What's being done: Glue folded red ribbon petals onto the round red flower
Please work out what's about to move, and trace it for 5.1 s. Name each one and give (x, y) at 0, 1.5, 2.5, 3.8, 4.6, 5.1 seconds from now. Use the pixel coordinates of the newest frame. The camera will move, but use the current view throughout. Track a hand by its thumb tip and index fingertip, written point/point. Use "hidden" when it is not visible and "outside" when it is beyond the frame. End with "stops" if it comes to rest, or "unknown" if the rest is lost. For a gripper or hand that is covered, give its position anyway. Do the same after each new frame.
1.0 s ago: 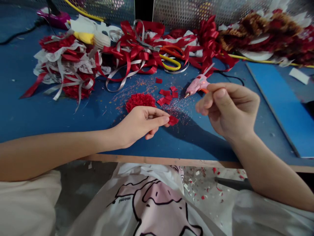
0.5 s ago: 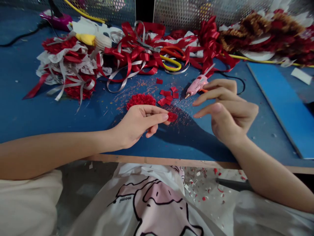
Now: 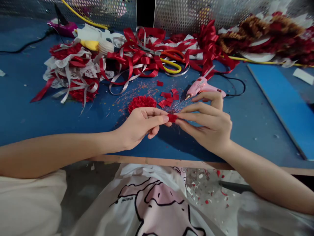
small red ribbon petal: (172, 118) (176, 118) (187, 91) (182, 80) (181, 83) (174, 86)
left hand: (168, 117)/(169, 119) (176, 123)/(175, 120) (193, 114)/(189, 98) (184, 85)/(176, 79) (181, 86)/(177, 84) (172, 91)/(173, 89)
right hand: (176, 119)/(173, 118) (178, 119)/(178, 123) (192, 92)/(188, 96) (188, 85)/(182, 86) (187, 87)/(180, 88) (179, 90)/(172, 92)

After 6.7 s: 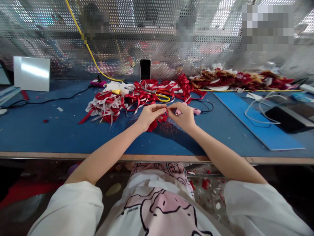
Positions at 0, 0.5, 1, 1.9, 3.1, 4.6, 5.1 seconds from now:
left hand: (167, 110)/(167, 107) (166, 111)/(164, 108) (166, 110)/(164, 109) (165, 111)/(164, 105) (163, 113)/(161, 104) (154, 107)/(155, 105) (148, 125)/(148, 121)

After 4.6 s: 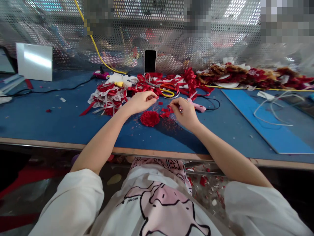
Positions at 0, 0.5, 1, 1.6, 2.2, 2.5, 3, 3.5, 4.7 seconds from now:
pink hot glue gun: (193, 104) (193, 104) (193, 104) (193, 104) (186, 104) (187, 104) (192, 95) (190, 96) (185, 103)
round red ribbon flower: (150, 119) (151, 122) (158, 130) (158, 130) (158, 130) (158, 130) (158, 124) (156, 117) (159, 120)
left hand: (157, 102)/(158, 100) (150, 120)/(150, 116) (162, 114)/(163, 109) (167, 114)/(164, 112) (155, 114)/(152, 106) (157, 118)/(159, 112) (156, 115)/(163, 114) (153, 107)/(157, 104) (157, 110)/(161, 108)
right hand: (172, 105)/(170, 107) (173, 104)/(173, 104) (168, 109)/(168, 111) (168, 113)/(164, 115) (191, 107)/(198, 107) (190, 110)/(195, 109) (190, 106)/(196, 102) (187, 106)/(193, 102) (185, 110)/(190, 107)

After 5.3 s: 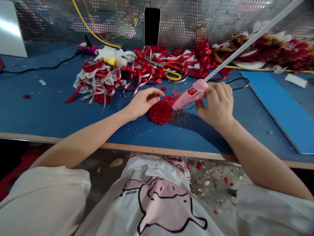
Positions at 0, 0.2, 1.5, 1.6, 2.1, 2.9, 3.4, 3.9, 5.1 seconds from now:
pink hot glue gun: (192, 94) (192, 94) (204, 88) stops
round red ribbon flower: (160, 112) (160, 111) (158, 115) (158, 116) (158, 117) (160, 118) (159, 118) (159, 118) (159, 107)
left hand: (158, 99)/(164, 97) (158, 98)/(163, 97) (159, 104)/(161, 92) (159, 105)/(160, 92) (160, 106)/(160, 92) (164, 113)/(167, 102) (163, 113)/(168, 103) (163, 113)/(168, 103) (161, 100)/(163, 92)

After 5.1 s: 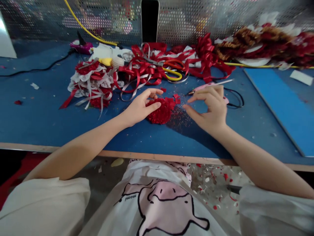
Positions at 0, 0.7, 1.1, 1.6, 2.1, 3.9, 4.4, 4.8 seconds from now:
round red ribbon flower: (159, 111) (157, 121) (156, 126) stops
left hand: (161, 104)/(163, 94) (158, 112)/(163, 108) (211, 98)/(228, 84) (187, 48)/(176, 64) (151, 55)/(153, 63) (151, 92)/(153, 93) (162, 90)/(164, 90) (156, 86)/(162, 84)
right hand: (185, 105)/(185, 100) (298, 54)/(287, 69) unknown

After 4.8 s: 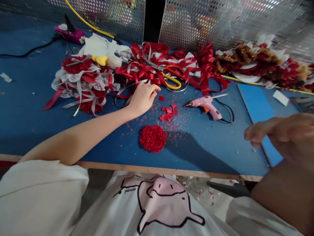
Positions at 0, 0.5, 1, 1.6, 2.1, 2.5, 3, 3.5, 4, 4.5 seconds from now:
pink hot glue gun: (204, 102) (204, 102) (201, 104) (202, 103) (208, 100) (217, 89) (199, 106) (196, 111) (195, 112) (201, 110)
round red ribbon flower: (153, 138) (153, 138) (153, 138) (153, 138) (153, 138) (155, 133) (152, 123) stops
small red ribbon petal: (161, 98) (162, 99) (162, 99) (172, 106) (175, 129) stops
left hand: (155, 93)/(161, 92) (158, 96)/(158, 97) (158, 91)/(160, 91) (169, 103)/(171, 102) (171, 113)/(174, 115) (154, 133)/(156, 123) (158, 125)/(162, 118) (173, 148)/(173, 131) stops

